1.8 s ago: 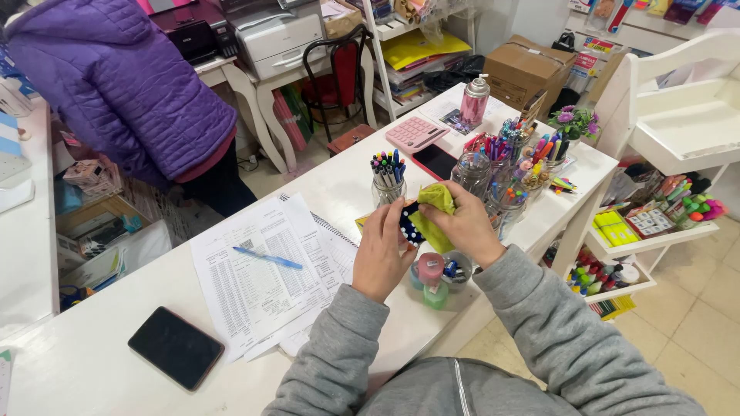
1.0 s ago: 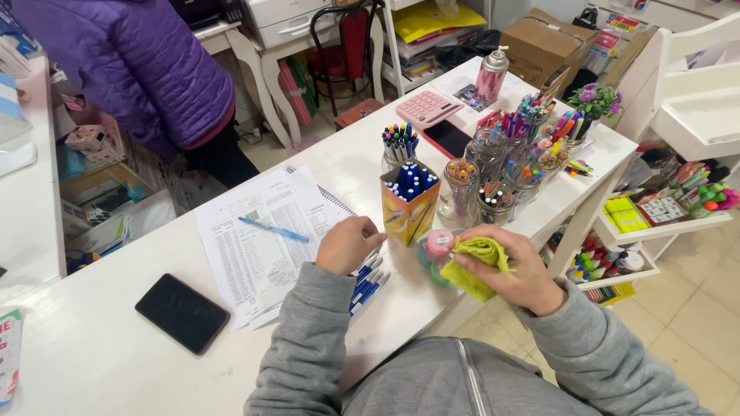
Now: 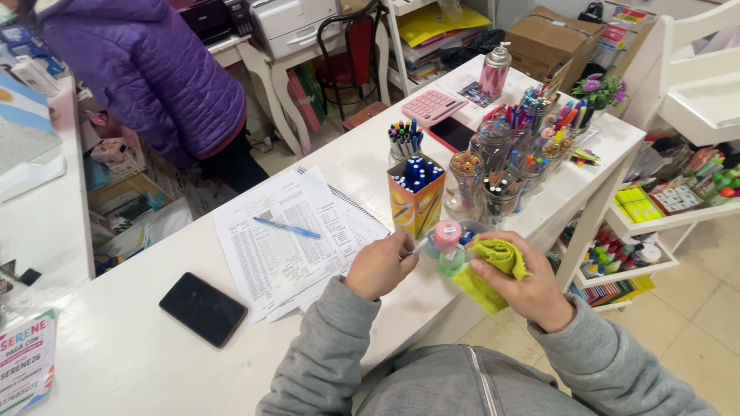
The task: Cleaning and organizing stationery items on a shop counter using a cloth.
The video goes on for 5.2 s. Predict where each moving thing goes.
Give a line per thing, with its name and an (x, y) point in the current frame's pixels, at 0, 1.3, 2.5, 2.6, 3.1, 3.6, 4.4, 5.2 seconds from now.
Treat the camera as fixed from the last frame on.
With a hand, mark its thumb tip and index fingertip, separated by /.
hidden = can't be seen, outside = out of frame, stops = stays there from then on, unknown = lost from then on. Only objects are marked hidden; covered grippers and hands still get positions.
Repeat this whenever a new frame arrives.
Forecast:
lime green cloth: (490, 272) (634, 331) (592, 335) (592, 332) (608, 319) (618, 335) (628, 339) (627, 329)
blue pen with white cap: hidden (586, 320) (553, 294) (547, 286) (551, 305) (567, 322) (556, 311) (554, 303)
left hand: (414, 259)/(409, 252) (597, 334)/(590, 319) (571, 307)/(581, 293) (563, 299)/(566, 286) (578, 332)/(579, 321) (585, 335)/(588, 323) (592, 336)/(593, 322) (583, 311)/(577, 314)
right hand: (470, 264)/(475, 234) (610, 321)/(604, 311) (574, 332)/(563, 320) (575, 329)/(562, 318) (586, 326)/(577, 312) (603, 345)/(604, 335) (600, 349)/(604, 323) (596, 344)/(612, 289)

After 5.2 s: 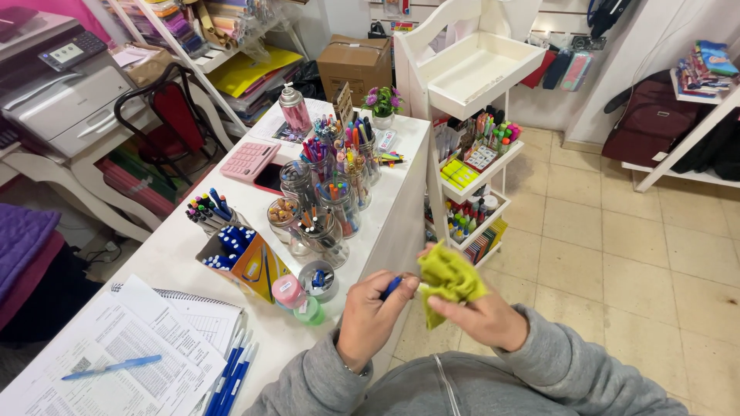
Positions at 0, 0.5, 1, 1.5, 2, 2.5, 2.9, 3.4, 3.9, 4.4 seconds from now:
lime green cloth: (447, 281) (430, 300) (398, 307) (333, 281) (280, 354) (278, 326) (263, 384) outside (254, 415) (258, 361)
blue pen with white cap: (392, 288) (402, 293) (353, 302) (260, 324) (254, 345) (249, 365) outside outside outside outside
left hand: (414, 284)/(414, 287) (411, 296)/(407, 294) (367, 301)/(361, 310) (274, 316)/(279, 316) (275, 376)/(277, 374) (251, 378)/(249, 378) outside outside outside outside
right hand: (435, 304)/(425, 254) (414, 310)/(424, 293) (385, 311)/(383, 311) (324, 275)/(313, 278) (274, 366)/(265, 345) (271, 346)/(261, 328) (274, 399)/(246, 399) outside outside (251, 386)/(236, 377)

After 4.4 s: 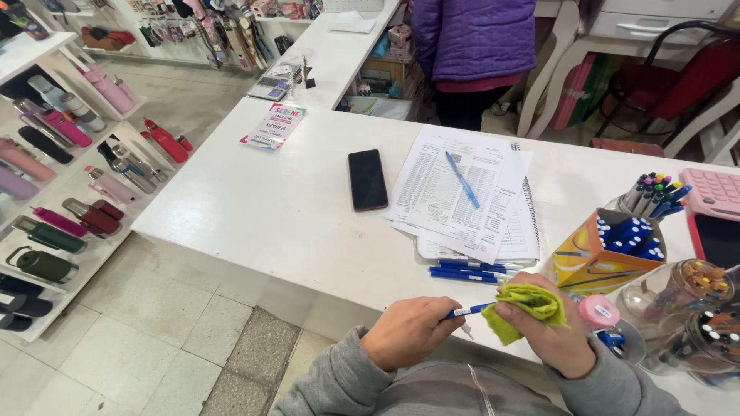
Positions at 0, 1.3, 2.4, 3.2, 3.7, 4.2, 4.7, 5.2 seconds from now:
lime green cloth: (524, 310) (510, 310) (486, 329) (483, 348) (464, 343) (456, 344) (463, 343) (467, 346)
blue pen with white cap: (472, 310) (536, 292) (479, 298) (439, 293) (434, 304) (425, 310) (426, 306) (416, 302)
left hand: (459, 322)/(456, 318) (486, 316)/(488, 306) (457, 298)/(473, 289) (415, 270)/(426, 260) (420, 292)/(429, 282) (414, 302)/(420, 294) (410, 296)/(414, 285) (388, 287)/(398, 277)
right hand: (501, 310)/(503, 293) (486, 308)/(496, 289) (472, 325)/(478, 321) (463, 340)/(469, 346) (450, 340)/(448, 341) (440, 345)/(439, 344) (445, 339)/(446, 344) (449, 338)/(452, 346)

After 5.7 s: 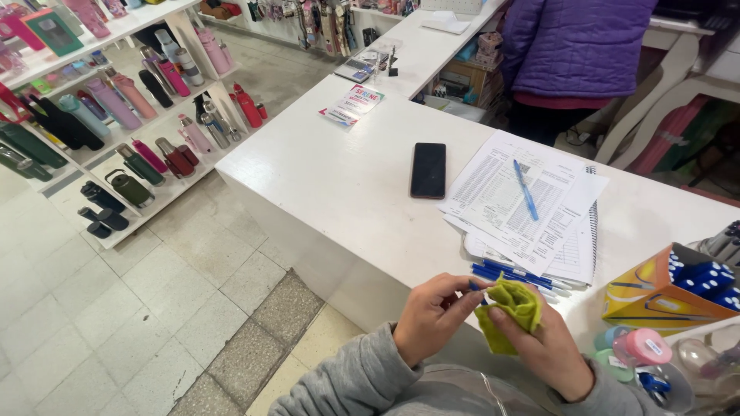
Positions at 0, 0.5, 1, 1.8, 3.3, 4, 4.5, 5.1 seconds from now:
lime green cloth: (509, 313) (502, 343) (509, 343) (515, 343) (544, 341) (529, 350) (531, 350) (508, 358)
blue pen with white cap: (481, 294) (497, 308) (453, 270) (477, 293) (484, 292) (483, 298) (486, 294) (478, 298)
left hand: (481, 298)/(487, 285) (493, 304)/(500, 293) (426, 252)/(432, 242) (454, 277)/(460, 265) (434, 256)/(446, 259) (445, 262)/(457, 256) (487, 293)/(466, 247) (470, 275)/(455, 230)
right hand: (496, 316)/(497, 291) (488, 333)/(484, 327) (501, 323)/(499, 340) (507, 329)/(497, 325) (528, 327)/(525, 323) (517, 335)/(511, 337) (520, 334)/(511, 335) (494, 341)/(497, 353)

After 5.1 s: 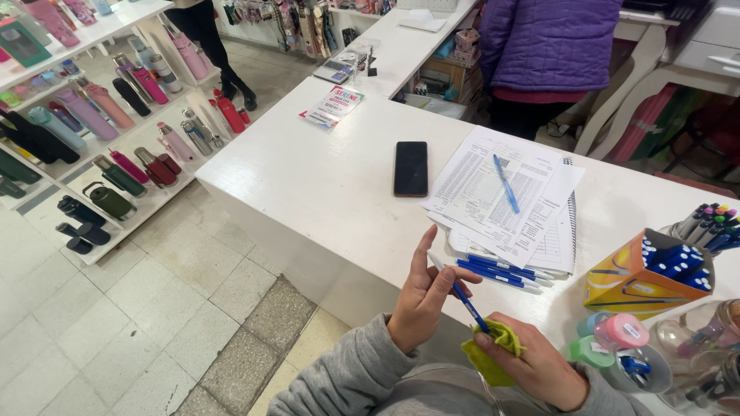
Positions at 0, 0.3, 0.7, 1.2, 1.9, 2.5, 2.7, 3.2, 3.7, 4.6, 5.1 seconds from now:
lime green cloth: (493, 351) (498, 347) (493, 354) (495, 357) (629, 375) (673, 378) (683, 386) (692, 396) (695, 399) (596, 352) (589, 339)
blue pen with white cap: (460, 294) (461, 289) (456, 296) (448, 278) (560, 335) (664, 238) (682, 248) hidden hidden hidden hidden
left hand: (450, 271)/(434, 227) (438, 266)/(443, 231) (443, 269)/(441, 244) (440, 261)/(450, 248) (539, 332)/(553, 324) (637, 234)/(637, 221) (679, 257)/(677, 246) outside (699, 265)/(677, 262) (498, 282)/(504, 276) (511, 275)/(508, 270)
right hand: (478, 335)/(482, 347) (488, 328)/(489, 343) (478, 340)/(484, 351) (477, 346)/(482, 352) (628, 350)/(621, 364) (656, 357)/(674, 360) (667, 364)/(678, 368) (681, 374)/(685, 375) (685, 378)/(689, 380) (576, 335)/(587, 329) (579, 328)/(581, 306)

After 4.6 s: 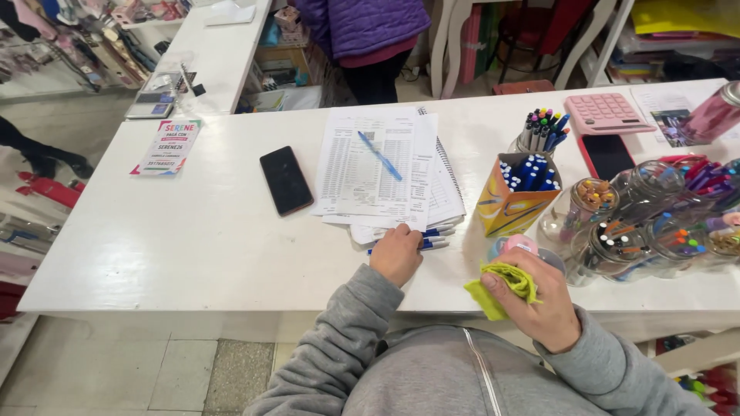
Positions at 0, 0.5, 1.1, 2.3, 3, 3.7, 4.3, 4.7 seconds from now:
lime green cloth: (504, 289) (495, 279) (414, 293) (422, 305) (465, 314) (530, 285) (511, 289) (535, 261)
blue pen with white cap: (421, 235) (415, 239) (389, 300) (418, 277) (397, 248) (474, 269) (470, 273) (458, 265)
left hand: (414, 252)/(416, 244) (418, 247)/(415, 242) (387, 307)/(397, 293) (403, 297)/(403, 267) (385, 225)/(396, 209) (481, 278)/(486, 277) (483, 284)/(493, 266) (478, 276)/(479, 258)
right hand: (484, 282)/(490, 272) (485, 274)/(479, 253) (401, 283)/(406, 287) (407, 290)/(401, 282) (446, 300)/(453, 298) (514, 265)/(506, 256) (496, 263)/(481, 263) (521, 260)/(519, 232)

